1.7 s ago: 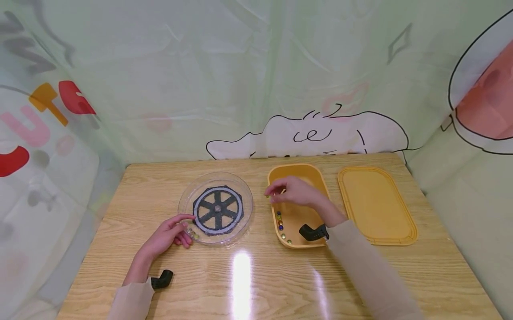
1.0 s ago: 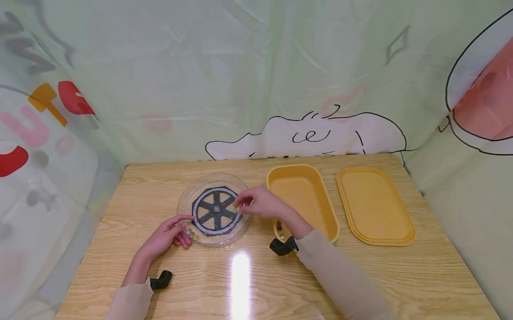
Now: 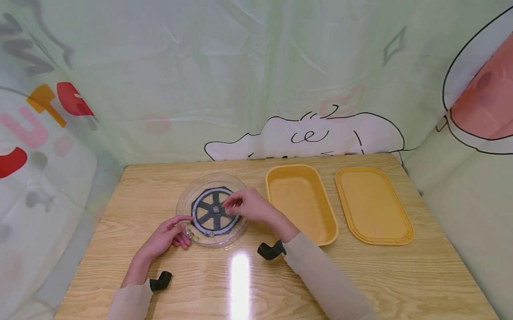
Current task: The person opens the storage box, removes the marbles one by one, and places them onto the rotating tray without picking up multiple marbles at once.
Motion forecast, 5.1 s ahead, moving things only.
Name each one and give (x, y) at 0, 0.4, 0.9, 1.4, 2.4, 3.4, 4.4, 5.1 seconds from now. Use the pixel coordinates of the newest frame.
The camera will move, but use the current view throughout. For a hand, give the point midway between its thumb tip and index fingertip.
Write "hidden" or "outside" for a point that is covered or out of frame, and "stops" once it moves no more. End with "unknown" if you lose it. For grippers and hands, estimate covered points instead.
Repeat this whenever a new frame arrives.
yellow glass marble: (208, 227) (195, 237) stops
blue glass marble: (277, 213) (277, 213) (277, 213) (277, 213) (279, 214) (278, 202) (254, 195) (244, 196)
right hand: (238, 209) (251, 198) (276, 194) (288, 202) (290, 215) (289, 204) (265, 197) (255, 198)

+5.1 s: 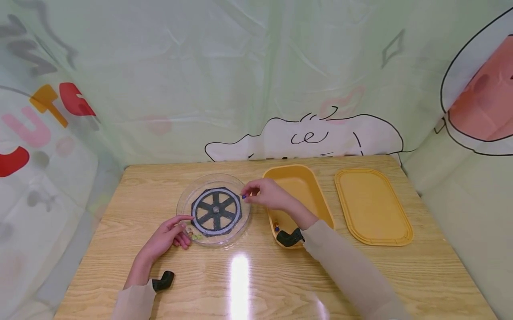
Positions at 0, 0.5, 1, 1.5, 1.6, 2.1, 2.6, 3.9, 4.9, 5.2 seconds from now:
blue glass marble: (244, 196) (230, 203) (215, 221) (199, 239) stops
yellow glass marble: (276, 220) (276, 220) (276, 220) (276, 220) (276, 220) (276, 220) (278, 220) (281, 210) (255, 203) (244, 207)
right hand: (255, 199) (245, 204) (259, 196) (283, 198) (285, 201) (290, 215) (290, 221) (292, 209) (267, 204) (255, 207)

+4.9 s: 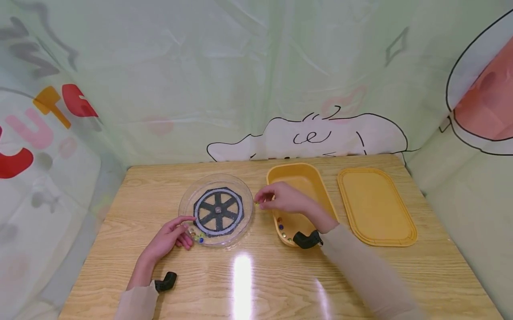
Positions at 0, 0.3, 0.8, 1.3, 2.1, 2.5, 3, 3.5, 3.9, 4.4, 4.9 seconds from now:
yellow glass marble: (257, 204) (246, 207) (231, 210) (222, 222) (206, 240) stops
clear glass marble: (289, 239) (289, 239) (289, 239) (289, 239) (289, 239) (289, 239) (289, 238) hidden hidden hidden (286, 227)
greenish glass marble: (284, 236) (284, 236) (284, 236) (284, 236) (284, 236) (284, 236) (284, 236) (284, 233) (284, 230) (285, 229) (282, 224)
right hand: (269, 205) (257, 208) (244, 210) (253, 204) (290, 202) (300, 224) (307, 238) (300, 232) (297, 225) (299, 233) (300, 230)

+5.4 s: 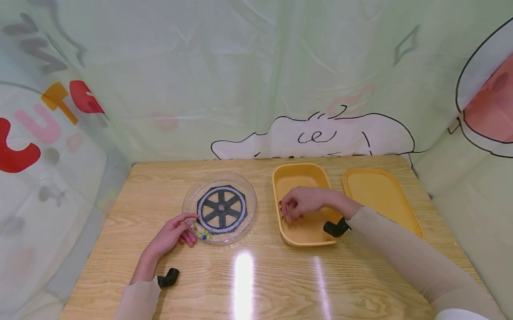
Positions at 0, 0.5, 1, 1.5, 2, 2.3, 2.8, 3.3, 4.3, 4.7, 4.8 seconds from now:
clear glass marble: (285, 214) (277, 197) (262, 191) (245, 197) (240, 200) (239, 202) (226, 220) (213, 240) stops
red glass marble: (281, 203) hidden hidden hidden hidden hidden hidden hidden (278, 189) stops
right hand: (299, 218) (288, 199) (273, 192) (255, 198) (252, 202) (252, 201) (269, 192) (288, 188) stops

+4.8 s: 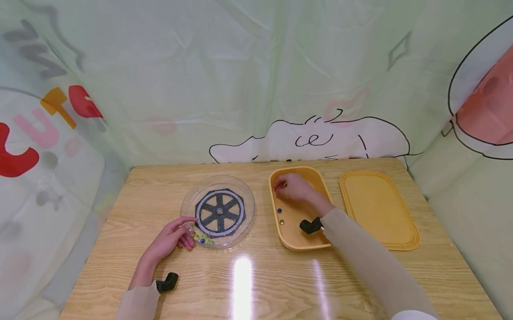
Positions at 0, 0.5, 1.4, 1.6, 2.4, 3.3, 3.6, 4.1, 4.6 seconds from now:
red glass marble: (277, 188) (278, 184) (270, 190) (264, 195) (235, 203) (215, 232) stops
right hand: (287, 191) (288, 185) (281, 192) (275, 197) (249, 205) (241, 206) (246, 201) (270, 189) (289, 193)

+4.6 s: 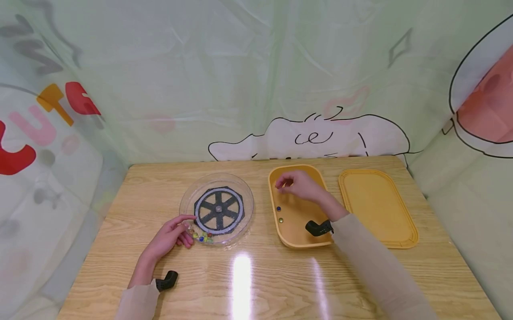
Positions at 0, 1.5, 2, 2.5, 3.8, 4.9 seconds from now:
blue glass marble: (278, 208) (279, 206) (280, 199) (278, 195) (237, 204) (216, 236)
right hand: (289, 191) (291, 209) (291, 202) (289, 197) (249, 206) (251, 204)

